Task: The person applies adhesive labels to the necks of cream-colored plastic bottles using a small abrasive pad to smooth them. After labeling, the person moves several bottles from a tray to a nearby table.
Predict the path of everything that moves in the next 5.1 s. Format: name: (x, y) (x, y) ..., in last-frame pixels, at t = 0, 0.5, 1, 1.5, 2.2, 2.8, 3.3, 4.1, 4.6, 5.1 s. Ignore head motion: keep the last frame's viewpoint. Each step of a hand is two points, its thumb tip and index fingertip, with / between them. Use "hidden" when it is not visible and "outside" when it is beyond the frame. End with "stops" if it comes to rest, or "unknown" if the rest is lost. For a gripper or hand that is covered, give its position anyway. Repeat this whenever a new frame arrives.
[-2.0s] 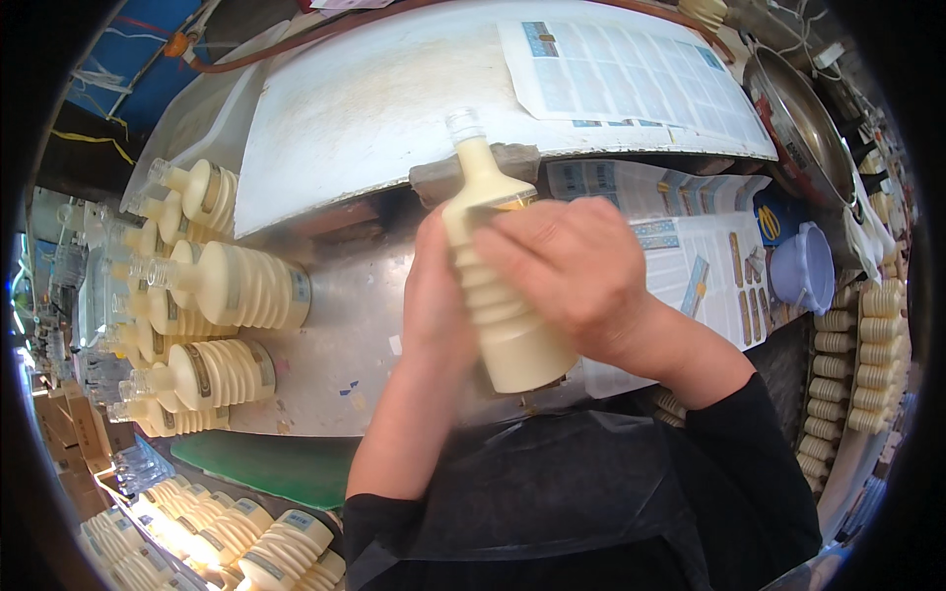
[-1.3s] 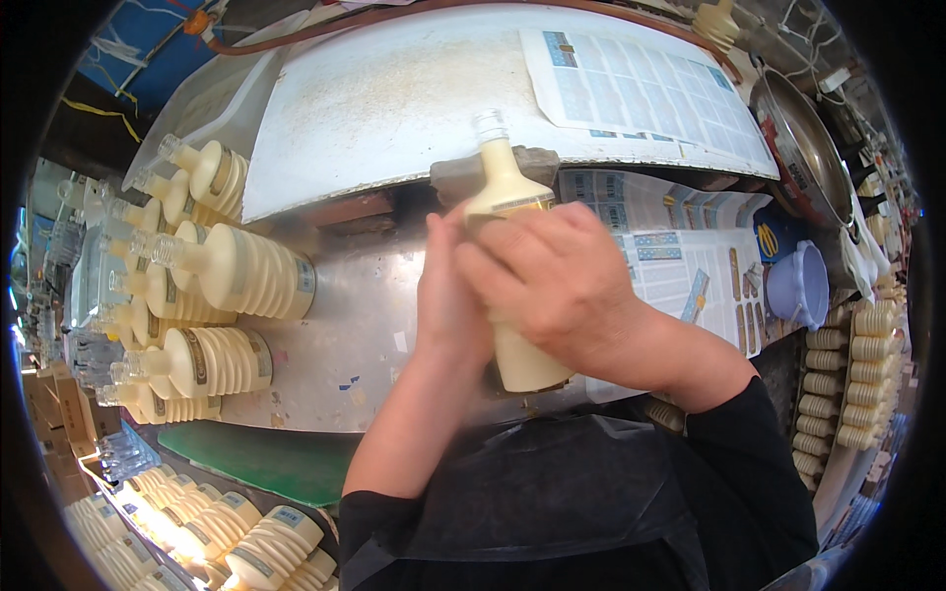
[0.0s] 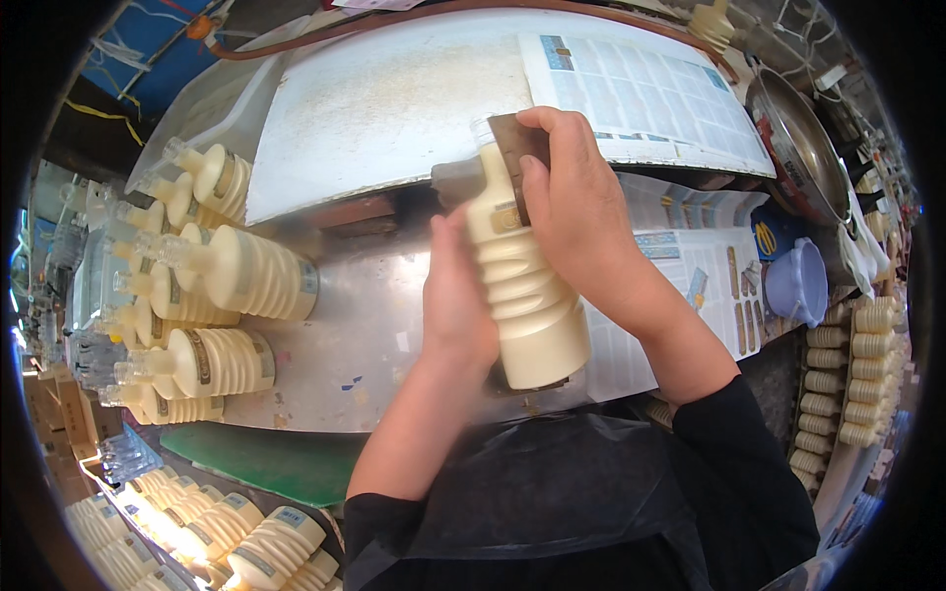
cream ribbed bottle with gold label: (520, 273) (516, 271) (517, 269) (512, 270) (509, 268) (513, 265) (510, 276) (501, 262) (514, 271) (512, 264)
brown smoothing pad: (516, 155) (543, 159) (543, 160) (544, 160) (519, 253) (548, 236) (564, 226) (558, 226) (554, 226) (578, 167)
left hand: (434, 216)/(486, 197) (483, 213)/(483, 204) (521, 288)/(457, 214) (527, 299)/(450, 216) (523, 292)/(459, 226) (511, 288)/(477, 244) (465, 212)/(483, 213) (434, 215)/(473, 219) (532, 296)/(475, 215) (518, 291)/(442, 212)
right hand: (525, 164)/(525, 118) (553, 168)/(557, 128) (552, 174)/(557, 134) (555, 175)/(563, 138) (552, 273)/(548, 256) (502, 265)/(487, 244) (569, 207)/(571, 193) (488, 306)/(473, 285) (562, 211)/(562, 186) (588, 166)/(591, 136)

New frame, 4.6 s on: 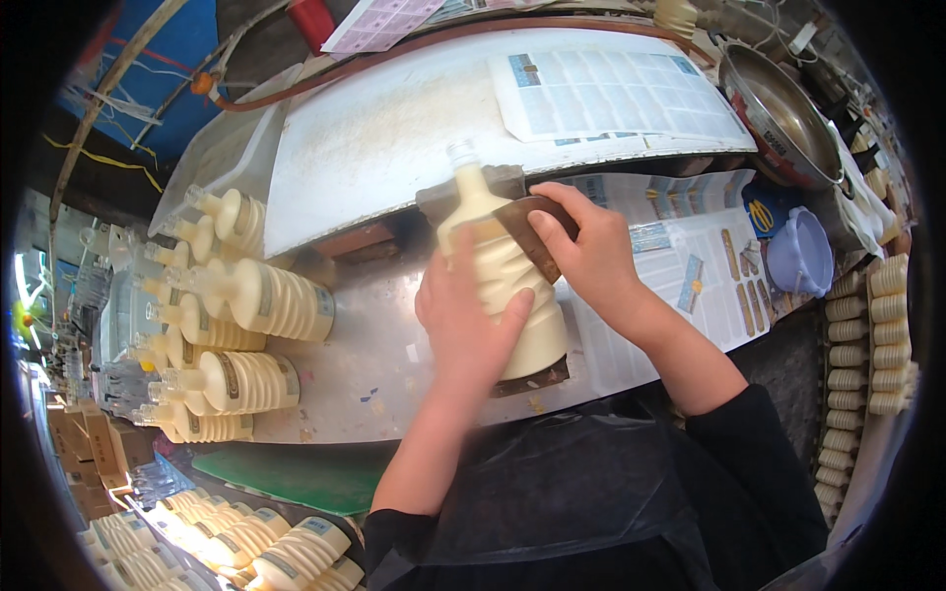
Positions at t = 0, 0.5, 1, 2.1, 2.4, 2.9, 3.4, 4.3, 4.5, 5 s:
brown smoothing pad: (532, 230) (547, 174) (515, 175) (577, 173) (593, 173) (563, 132) (604, 174) (601, 164) (615, 214) (618, 262)
blue label with gold emblem: (523, 69) (523, 69) (523, 69) (523, 69) (523, 69) (527, 67) (559, 79) (572, 82) (578, 110) (595, 127)
left hand: (522, 298)/(460, 229) (508, 294)/(434, 230) (513, 300)/(438, 234) (503, 287)/(456, 252) (518, 292)/(458, 253) (514, 307)/(461, 262) (507, 302)/(451, 258) (506, 296)/(450, 254) (504, 300)/(451, 256) (509, 337)/(451, 282)
right hand: (537, 216)/(536, 193) (554, 171)/(555, 143) (527, 168)/(530, 138) (460, 266)/(448, 251) (575, 120)/(569, 118) (556, 98)/(550, 95) (596, 127)/(584, 116) (594, 122)/(592, 125) (603, 159)/(592, 147) (617, 160)/(610, 152)

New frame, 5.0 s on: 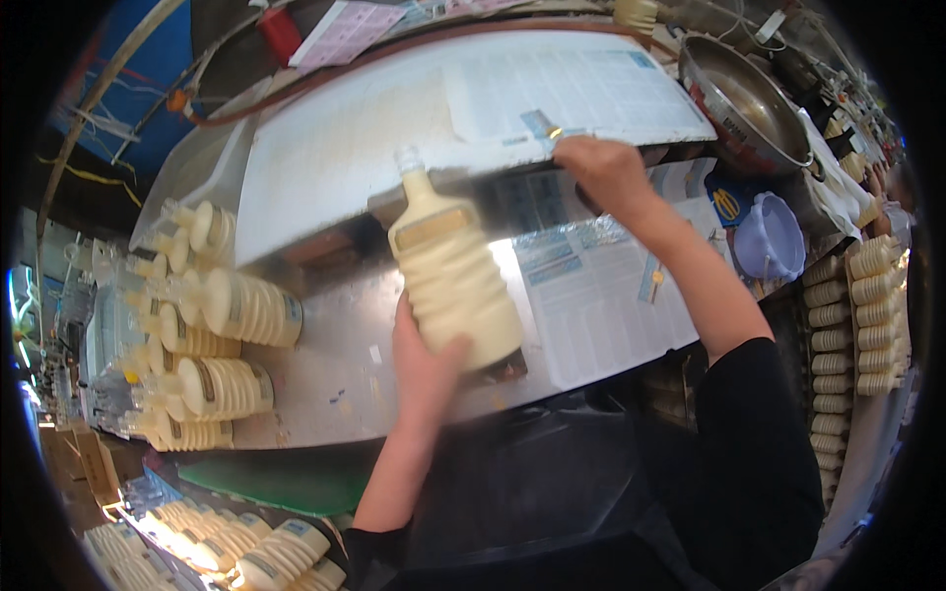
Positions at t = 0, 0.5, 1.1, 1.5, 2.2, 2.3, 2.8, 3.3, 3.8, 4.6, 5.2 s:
brown smoothing pad: (569, 257) (564, 335) (570, 353) (572, 361) (540, 370) (538, 372) (567, 359) (547, 384) (551, 382) (547, 383) (560, 378)
blue label with gold emblem: (542, 127) (460, 266) (470, 343) stops
left hand: (465, 335)/(409, 285) (491, 362)/(416, 299) (443, 323)/(411, 297) (423, 331)/(408, 298) (437, 331)/(409, 298) (443, 330)/(412, 297) (411, 329)/(407, 301) (447, 337)/(414, 301) (468, 334)/(417, 301) (452, 333)/(415, 301) (429, 345)/(419, 313)
right hand: (569, 158)/(561, 151) (520, 285)/(506, 275) (545, 332)/(517, 334) (539, 313)/(526, 284) (495, 318)/(496, 294) (491, 325)/(499, 292) (514, 316)/(496, 290) (494, 326)/(502, 294) (493, 332)/(502, 298) (493, 328)/(502, 295) (514, 315)/(500, 290)

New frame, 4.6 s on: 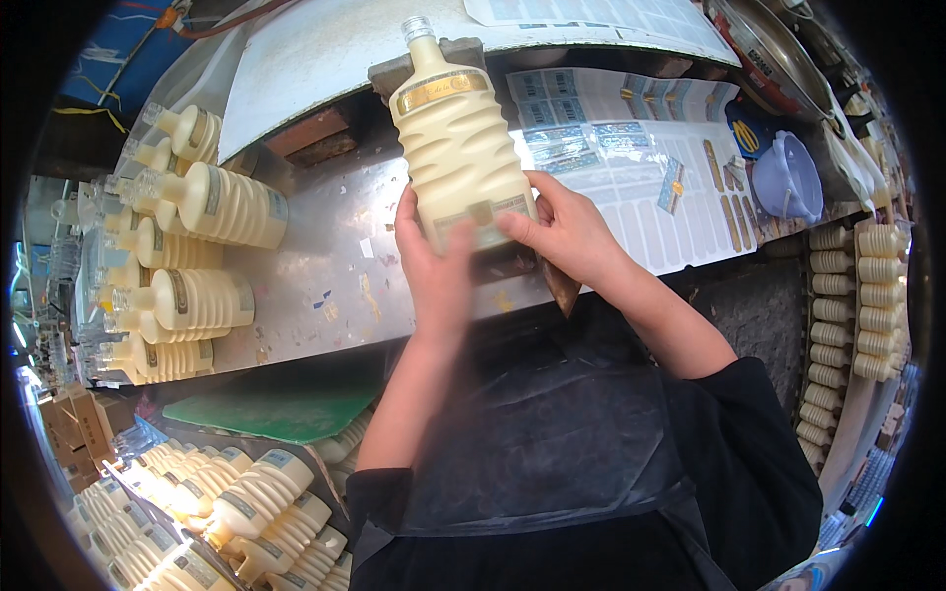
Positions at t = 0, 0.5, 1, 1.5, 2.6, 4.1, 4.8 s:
brown smoothing pad: (560, 284) (575, 279) (577, 275) (586, 249) (578, 270) (475, 235) (535, 196)
blue label with gold emblem: (482, 223) (484, 223) (487, 222) (503, 216) (480, 229) (476, 225) (486, 228)
left hand: (456, 216)/(414, 186) (429, 230)/(418, 198) (468, 238)/(424, 196) (498, 239)/(432, 191) (469, 251)/(420, 202) (426, 222)/(419, 196) (458, 217)/(410, 194)
right hand: (503, 214)/(511, 185) (527, 200)/(510, 179) (525, 197)/(518, 182) (553, 170)/(530, 188) (541, 190)/(517, 182) (514, 270)/(488, 248) (549, 195)/(551, 163)

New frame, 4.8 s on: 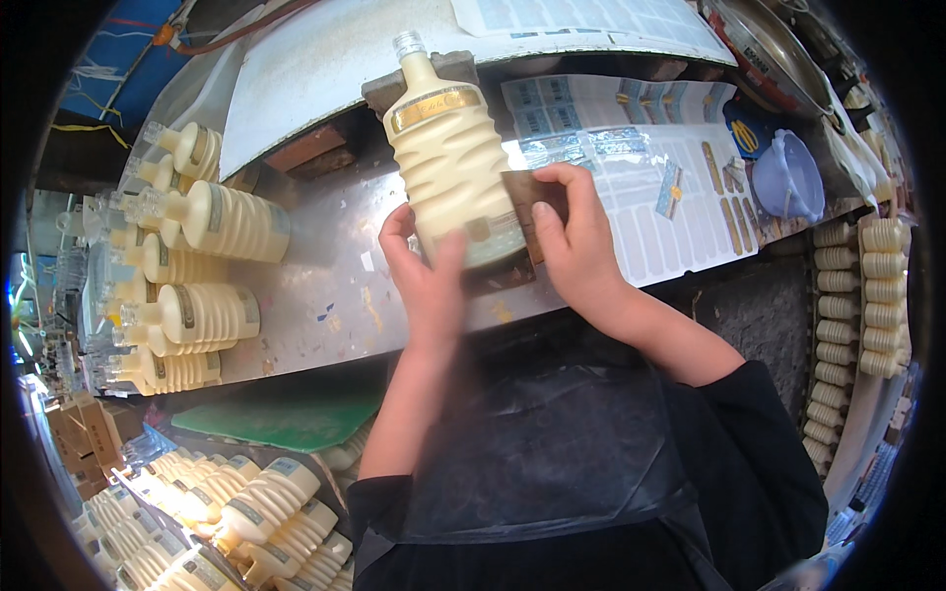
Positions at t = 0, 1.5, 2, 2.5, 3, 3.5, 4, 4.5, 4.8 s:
brown smoothing pad: (529, 207) (510, 220) (517, 235) (522, 246) (506, 234) (493, 236) (479, 238) (545, 238) (530, 244)
blue label with gold emblem: (482, 239) (501, 219) (510, 224) (477, 237) (491, 229) (498, 222) (463, 238) (483, 242) (469, 242)
left hand: (453, 231)/(407, 208) (494, 243)/(442, 207) (481, 237)/(443, 210) (476, 230)/(424, 213) (455, 224)/(436, 204) (438, 231)/(439, 205) (397, 239)/(419, 208) (425, 234)/(410, 203) (406, 232)/(407, 197)
right hand: (543, 206)/(544, 173) (531, 255)/(517, 235) (508, 314)/(480, 303) (524, 227)/(533, 210) (540, 251)/(521, 241) (501, 299)/(470, 281) (495, 246)/(492, 216) (548, 222)/(552, 207) (542, 228)/(549, 202)

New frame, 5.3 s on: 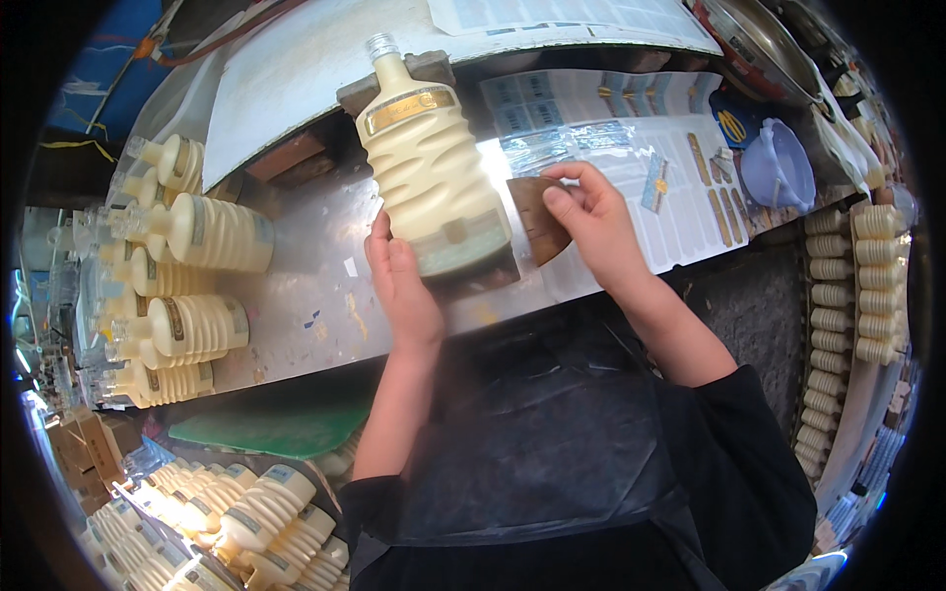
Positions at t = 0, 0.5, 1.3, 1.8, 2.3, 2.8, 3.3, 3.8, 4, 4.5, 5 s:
brown smoothing pad: (540, 216) (537, 277) (545, 219) (420, 271) (416, 263) (482, 258) (524, 235) (525, 235) (535, 216) (501, 196) (481, 199)
left hand: (390, 238)/(389, 208) (416, 235)/(391, 205) (402, 241)/(395, 208) (387, 243)/(404, 214) (375, 248)/(398, 218) (416, 234)/(383, 211) (403, 242)/(384, 211) (399, 241)/(383, 208) (392, 242)/(382, 210) (403, 236)/(377, 205) (342, 168)/(348, 144)
right hand: (546, 195)/(539, 179) (484, 220)/(482, 202) (539, 179)/(522, 173) (456, 305)/(431, 288) (449, 312)/(415, 289) (490, 245)/(496, 214) (533, 217)/(535, 193) (531, 220)/(535, 200) (545, 208)/(545, 181) (512, 193)/(511, 167) (488, 195)/(490, 166)

